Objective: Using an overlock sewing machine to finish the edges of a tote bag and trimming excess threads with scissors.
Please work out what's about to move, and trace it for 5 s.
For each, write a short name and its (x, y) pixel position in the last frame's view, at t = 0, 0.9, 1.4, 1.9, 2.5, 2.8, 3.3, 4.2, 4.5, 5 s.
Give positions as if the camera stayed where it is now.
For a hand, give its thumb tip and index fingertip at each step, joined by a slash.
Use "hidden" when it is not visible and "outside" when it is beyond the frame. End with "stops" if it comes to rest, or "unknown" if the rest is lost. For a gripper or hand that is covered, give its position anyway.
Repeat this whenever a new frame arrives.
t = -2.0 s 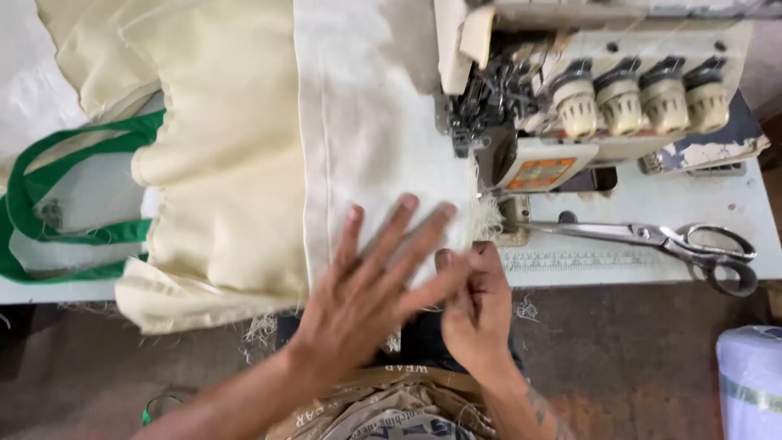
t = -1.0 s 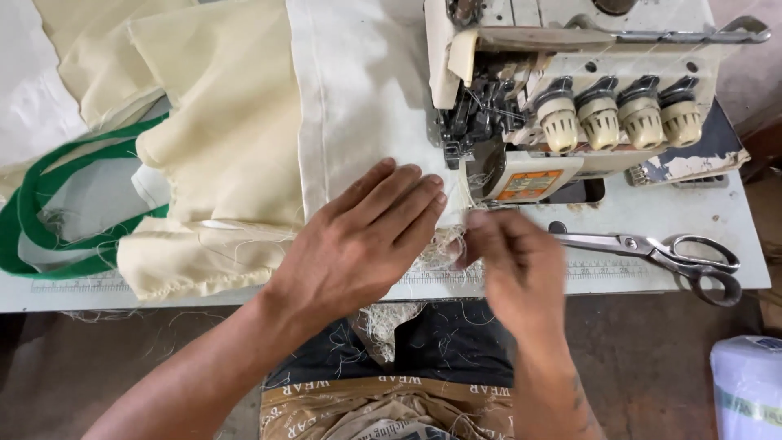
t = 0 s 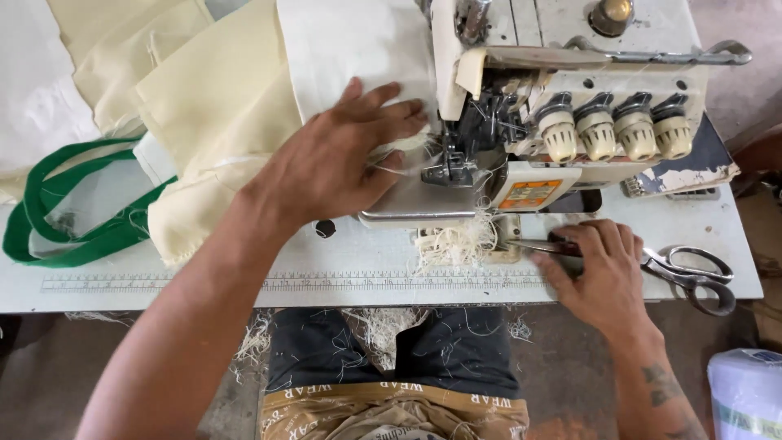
cream and white tote bag with green handles: (263, 104) (200, 267) (193, 314) outside outside outside outside (277, 232) (297, 242) (294, 257)
large metal scissors: (638, 259) (610, 280) (628, 263) (635, 263) stops
left hand: (413, 164)/(429, 121) (367, 273)/(385, 201) (303, 130)/(250, 143) unknown
right hand: (539, 264)/(563, 231) (439, 206)/(482, 187) (534, 273)/(534, 246) outside/(128, 281) (233, 358)/(208, 331) (227, 348)/(199, 327) outside (428, 269)/(450, 202) (443, 262)/(467, 186) (445, 281)/(448, 292)

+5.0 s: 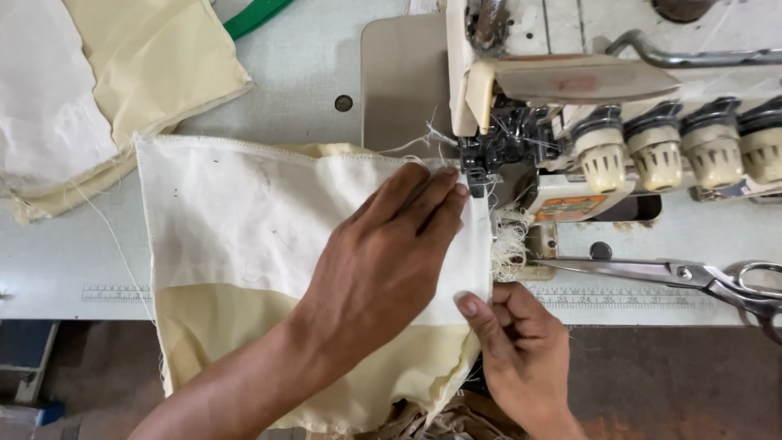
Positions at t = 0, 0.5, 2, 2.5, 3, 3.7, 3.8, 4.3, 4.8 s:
cream and white tote bag with green handles: (299, 281) (299, 276) (345, 202) (350, 173) (338, 204) (340, 213) (352, 207) (318, 282) (285, 310)
large metal scissors: (696, 275) (696, 275) (696, 275) (696, 275) (696, 275) (696, 275) (696, 275) (669, 277) (548, 311)
left hand: (433, 219)/(456, 187) (455, 206)/(458, 157) (420, 27)/(408, 38) (397, 6)/outside unknown
right hand: (465, 301)/(469, 311) (471, 303)/(479, 321) (464, 271)/(482, 309) (471, 250)/(475, 279) (483, 255)/(481, 285) (470, 258)/(484, 297) (467, 255)/(477, 292) (600, 283)/(636, 256) (453, 292)/(503, 291)

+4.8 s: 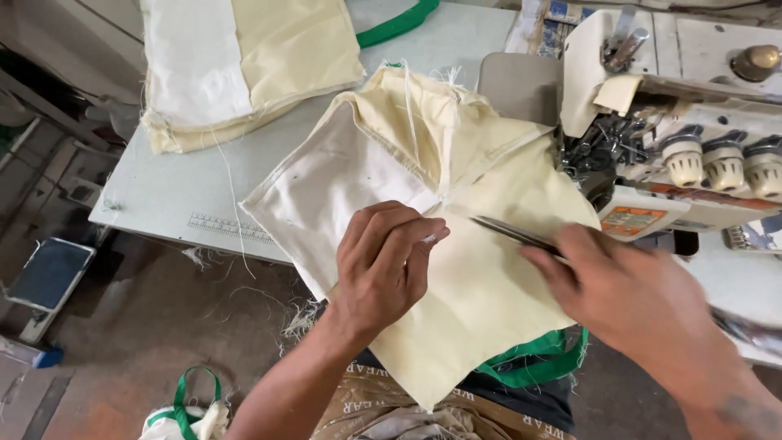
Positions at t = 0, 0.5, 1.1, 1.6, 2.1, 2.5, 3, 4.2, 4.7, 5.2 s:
cream and white tote bag with green handles: (428, 226) (423, 211) (462, 153) (454, 136) (450, 120) (440, 99) (397, 124) (366, 148) hidden hidden
large metal scissors: (623, 279) (750, 309) (777, 301) (777, 301) (777, 301) (760, 294) (763, 320) (747, 311) stops
left hand: (421, 223)/(437, 227) (350, 290)/(266, 258) (442, 140)/(452, 90) (520, 250)/(547, 237) (504, 209)/(554, 214) (504, 154)/(551, 165) (493, 207)/(503, 168) (328, 267)/(328, 252) unknown
right hand: (535, 260)/(581, 264) (682, 303)/(691, 286) (586, 262)/(557, 271) (551, 258)/(544, 274) (561, 211)/(541, 251) (655, 272)/(681, 252) (689, 274)/(714, 276) (561, 263)/(570, 242) unknown

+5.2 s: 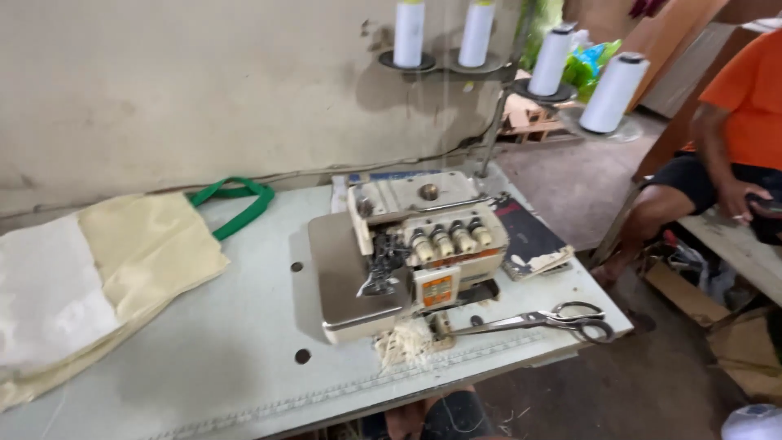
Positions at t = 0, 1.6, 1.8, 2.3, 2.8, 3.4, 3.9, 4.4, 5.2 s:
cream and white tote bag with green handles: hidden (139, 436) (246, 389) (278, 368) (284, 369) (286, 365) (289, 376) (297, 370) (299, 330)
right hand: outside outside (376, 344)/(373, 349) (387, 351)/(387, 308) (388, 340)/(411, 288) (395, 356)/(402, 346) (404, 367)/(417, 383) (403, 361)/(422, 383) (396, 342)/(427, 362)

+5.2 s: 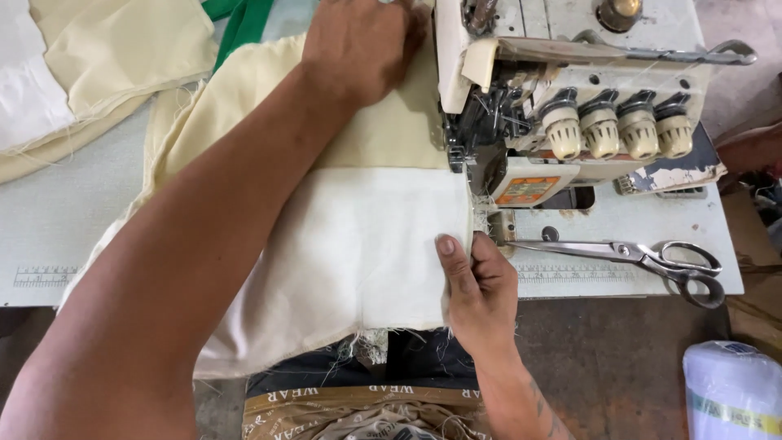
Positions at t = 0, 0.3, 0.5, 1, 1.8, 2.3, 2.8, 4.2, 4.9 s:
cream and white tote bag with green handles: (312, 189) (310, 159) (301, 174) (279, 171) (264, 114) (239, 219) (254, 254) outside (284, 268)
large metal scissors: (635, 253) (635, 253) (635, 253) (635, 253) (635, 253) (628, 273) (619, 289) (636, 256) (636, 256)
left hand: (412, 26)/(389, 50) (397, 13)/(409, 15) (374, 42)/(372, 30) (440, 279)/(435, 248) (405, 178)/(432, 153) (378, 229)/(377, 173) (358, 259)/(375, 182) outside (429, 172)/(409, 160)
right hand: (445, 246)/(480, 285) (442, 236)/(466, 273) (437, 246)/(459, 282) (450, 238)/(447, 258) (540, 226)/(543, 232) (569, 246)/(588, 245) (447, 223)/(486, 208) (296, 313)/(305, 313) (426, 244)/(434, 244)

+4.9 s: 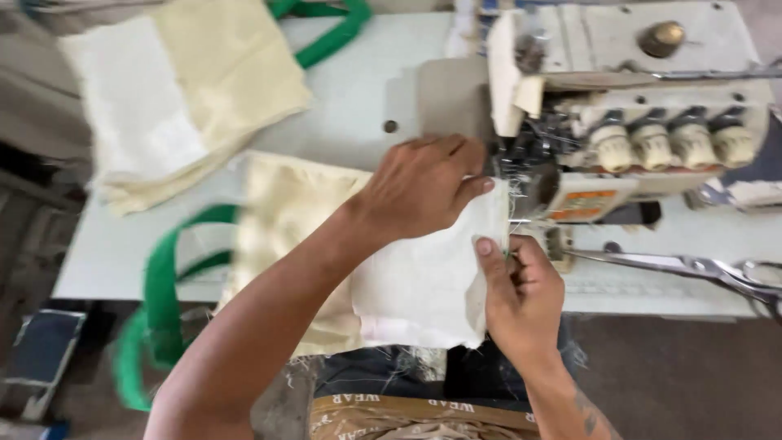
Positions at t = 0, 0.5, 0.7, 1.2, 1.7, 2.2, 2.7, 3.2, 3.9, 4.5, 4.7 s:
cream and white tote bag with green handles: (360, 263) (384, 251) (379, 236) (381, 247) (386, 243) (380, 232) (371, 209) (371, 186) (378, 177) (358, 148) (346, 137)
left hand: (484, 181)/(466, 172) (478, 228)/(490, 202) (479, 210)/(489, 183) (475, 201)/(494, 179) (484, 187)/(493, 156) (484, 147)/(491, 112) (477, 95)/(483, 61) (469, 54)/(461, 43) (494, 246)/(505, 244) (473, 190)/(498, 178) (465, 176)/(488, 151)
right hand: (482, 245)/(489, 248) (484, 267)/(511, 197) (491, 254)/(539, 199) (497, 277)/(506, 287) (503, 267)/(523, 304) (505, 253)/(510, 273) (502, 255)/(515, 278) (509, 248)/(507, 262) (511, 238)/(506, 241) (549, 227)/(537, 239) (581, 263)/(609, 233)

